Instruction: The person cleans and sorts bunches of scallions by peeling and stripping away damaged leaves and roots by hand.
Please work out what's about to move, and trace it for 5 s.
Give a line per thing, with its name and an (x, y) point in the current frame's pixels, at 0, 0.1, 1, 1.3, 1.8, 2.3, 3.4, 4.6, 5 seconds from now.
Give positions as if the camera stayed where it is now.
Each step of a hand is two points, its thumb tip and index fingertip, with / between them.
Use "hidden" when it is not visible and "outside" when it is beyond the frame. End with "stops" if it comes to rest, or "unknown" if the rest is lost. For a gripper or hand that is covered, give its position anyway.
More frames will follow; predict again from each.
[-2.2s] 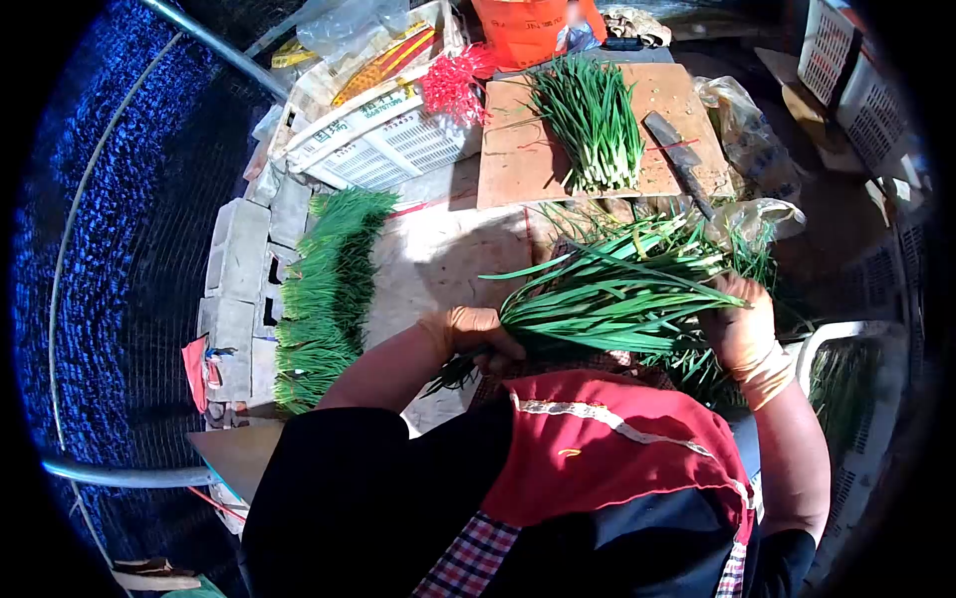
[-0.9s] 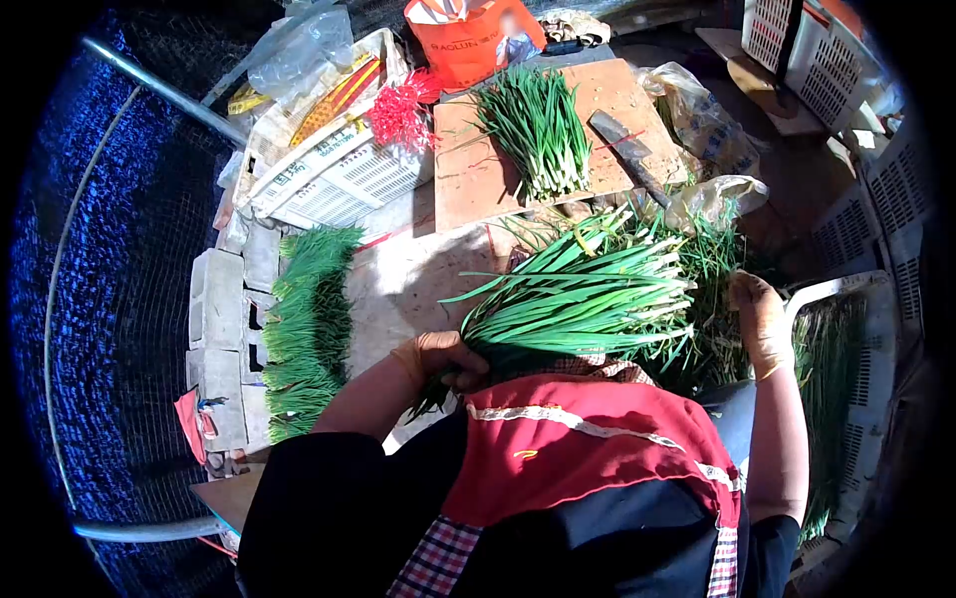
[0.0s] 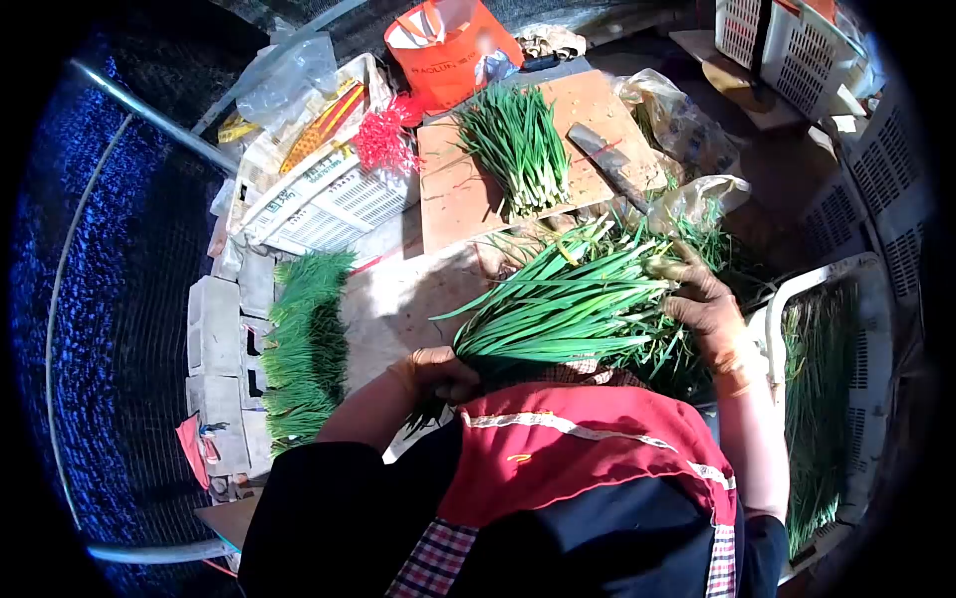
bunch of long green scallions: (550, 311) (546, 312) (548, 309) (547, 310) (550, 312) (546, 311) (538, 319) (543, 335) (552, 317)
left hand: (471, 377)/(459, 388) (471, 378)/(458, 390) (471, 379)/(460, 391) (471, 377)/(463, 388) (472, 378)/(460, 390) (475, 379)/(465, 392) (489, 395)/(500, 374) (542, 367)/(555, 344) (503, 390)/(520, 367)
right hand: (668, 307)/(670, 267) (646, 306)/(645, 271) (650, 309)/(647, 302) (626, 322)/(620, 301) (723, 294)/(729, 258) (653, 303)/(650, 264) (629, 281)/(629, 261) (605, 290)/(605, 283) (693, 283)/(702, 265)

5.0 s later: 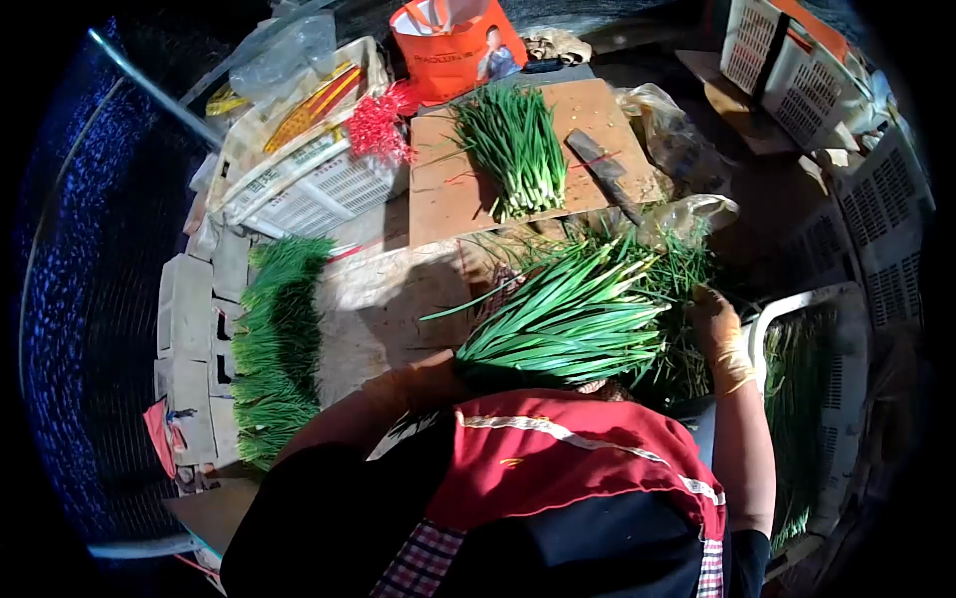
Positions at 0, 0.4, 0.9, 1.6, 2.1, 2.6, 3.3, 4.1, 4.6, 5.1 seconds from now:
bunch of long green scallions: (550, 324) (544, 326) (543, 329) (536, 328) (540, 329) (542, 331) (527, 334) (801, 271) (713, 197) (643, 168)
left hand: (496, 397)/(514, 374) (501, 395)/(519, 369) (499, 393)/(514, 370) (493, 395)/(505, 373) (492, 394)/(509, 366) (491, 395)/(506, 372) (506, 381)/(496, 375) (608, 167)/(610, 144) (731, 235)/(737, 183) (666, 133)/(676, 125)
right hand: (686, 299)/(694, 283) (645, 295)/(645, 291) (694, 255)/(683, 250) (597, 262)/(600, 254) (644, 308)/(649, 278) (691, 316)/(689, 300) (696, 343)/(717, 299) (823, 229)/(806, 184) (697, 169)/(678, 107) (692, 350)/(726, 220)

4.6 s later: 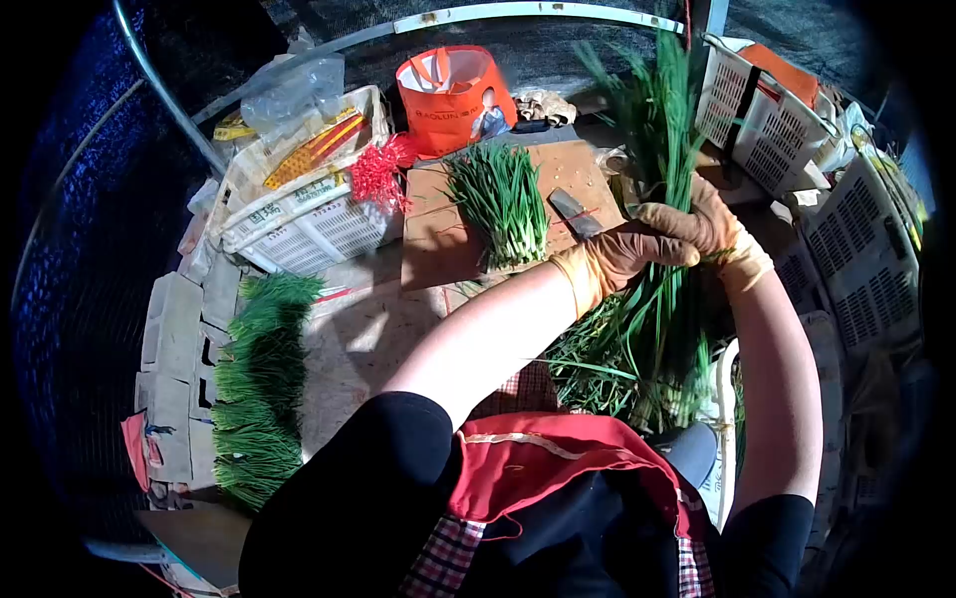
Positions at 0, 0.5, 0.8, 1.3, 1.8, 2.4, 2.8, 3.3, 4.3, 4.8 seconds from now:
bunch of long green scallions: (665, 239) (610, 220) (604, 228) (592, 228) (584, 218) (611, 207) (607, 211) (602, 218) (535, 209) (547, 217)
left hand: (680, 268)/(689, 227) (628, 191)/(638, 183) (607, 183)/(626, 185) (590, 176)/(603, 181) (586, 174)/(595, 174) (630, 185)/(628, 181) (624, 190)/(619, 179) (598, 174)/(608, 175) (502, 149)/(518, 150) (537, 161)/(553, 165)
right hand: (648, 217)/(636, 169) (653, 365)/(677, 257) (668, 308)/(659, 284) (680, 345)/(684, 329) (651, 317)/(656, 297) (667, 298)/(666, 275) (652, 304)/(664, 266) (660, 322)/(672, 300) (706, 353)/(710, 332) (651, 297)/(650, 267)

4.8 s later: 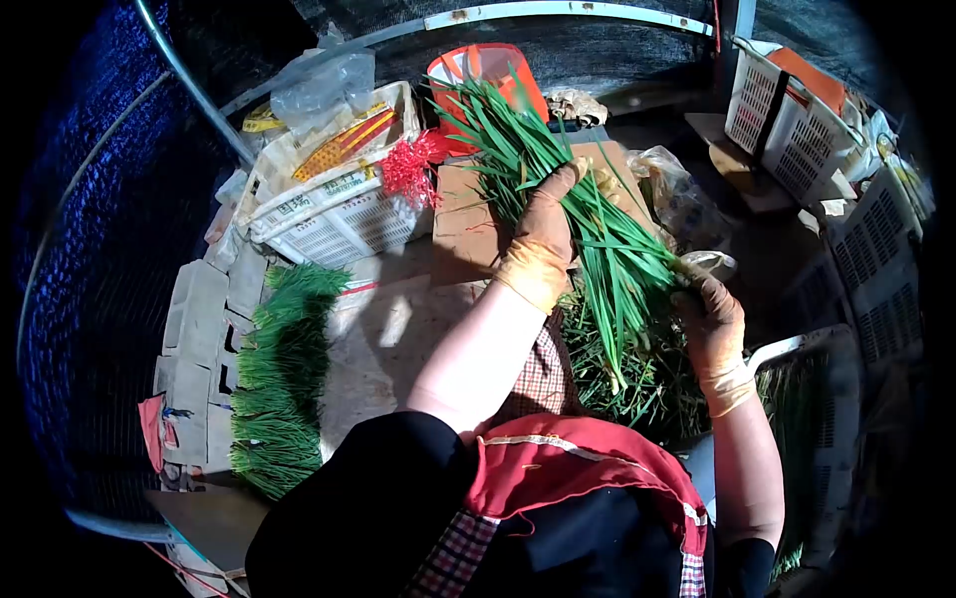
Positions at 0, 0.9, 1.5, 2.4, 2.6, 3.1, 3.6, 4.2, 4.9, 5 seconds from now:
bunch of long green scallions: (580, 217) (595, 221) (595, 229) (566, 236) (567, 231) (559, 224) (547, 218) (514, 205) (544, 220) (548, 219)
left hand: (571, 160)/(587, 165) (594, 185)/(607, 189) (583, 185)/(599, 189) (531, 177)/(577, 183) (535, 176)/(583, 179) (528, 167)/(585, 164) (496, 159)/(527, 168) (446, 157)/(474, 155) (464, 158)/(496, 161) (471, 158)/(500, 162)
right hand: (680, 302)/(680, 272) (654, 286)/(645, 250) (675, 249)/(669, 217) (606, 179)/(602, 178) (608, 174)/(593, 180) (617, 183)/(601, 196) (721, 258)/(713, 248) (710, 305)/(712, 287) (681, 254)/(666, 237) (699, 261)/(684, 243)

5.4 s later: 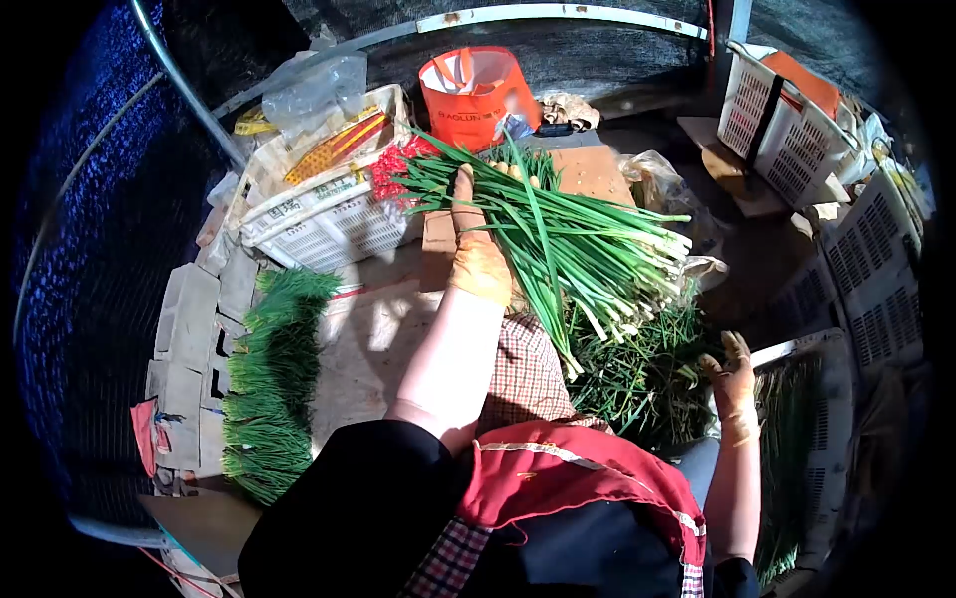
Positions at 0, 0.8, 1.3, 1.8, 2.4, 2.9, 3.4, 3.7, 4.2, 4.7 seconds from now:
bunch of long green scallions: (553, 232) (560, 230) (557, 229) (563, 235) (572, 232) (548, 235) (549, 241) (535, 233) (530, 243) (546, 262)
left hand: (461, 167)/(492, 172) (468, 163)/(515, 156) (466, 173)/(513, 166) (476, 182)/(512, 171) (488, 168)/(525, 173) (465, 171)/(494, 176) (466, 171)/(493, 181) (453, 171)/(480, 177) (458, 182)/(482, 183) (461, 189)/(481, 192)
right hand: (707, 353)/(718, 329) (689, 331)/(686, 315) (646, 321)/(650, 291) (706, 328)/(701, 312) (644, 308)/(640, 297) (673, 363)/(674, 338) (683, 306)/(675, 312) (698, 362)/(710, 344) (654, 309)/(647, 311) (662, 300)/(659, 287)

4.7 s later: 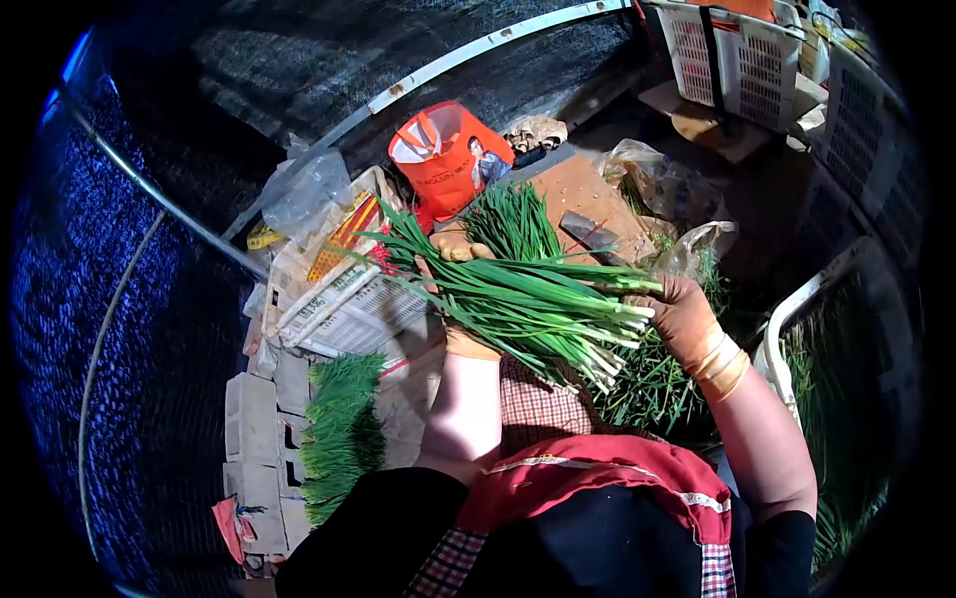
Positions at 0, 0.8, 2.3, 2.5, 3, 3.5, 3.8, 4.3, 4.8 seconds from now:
bunch of long green scallions: (515, 299) (533, 282) (627, 301) (615, 283) (576, 266) (587, 256) (548, 247) (527, 251) (500, 235)
left hand: (432, 257)/(447, 254) (457, 236)/(480, 239) (644, 295)/(659, 282) (627, 274)/(639, 249) (583, 246)/(589, 236) (600, 242)/(593, 236) (535, 217)/(542, 216) (504, 217)/(516, 215) (479, 212)/(483, 206)
right hand: (632, 299)/(627, 286) (727, 302)/(723, 294) (628, 330)/(615, 315) (621, 309)/(614, 308) (672, 343)/(664, 320) (634, 296)/(626, 284) (714, 291)/(719, 270) (638, 334)/(631, 336) (710, 338)/(716, 313)

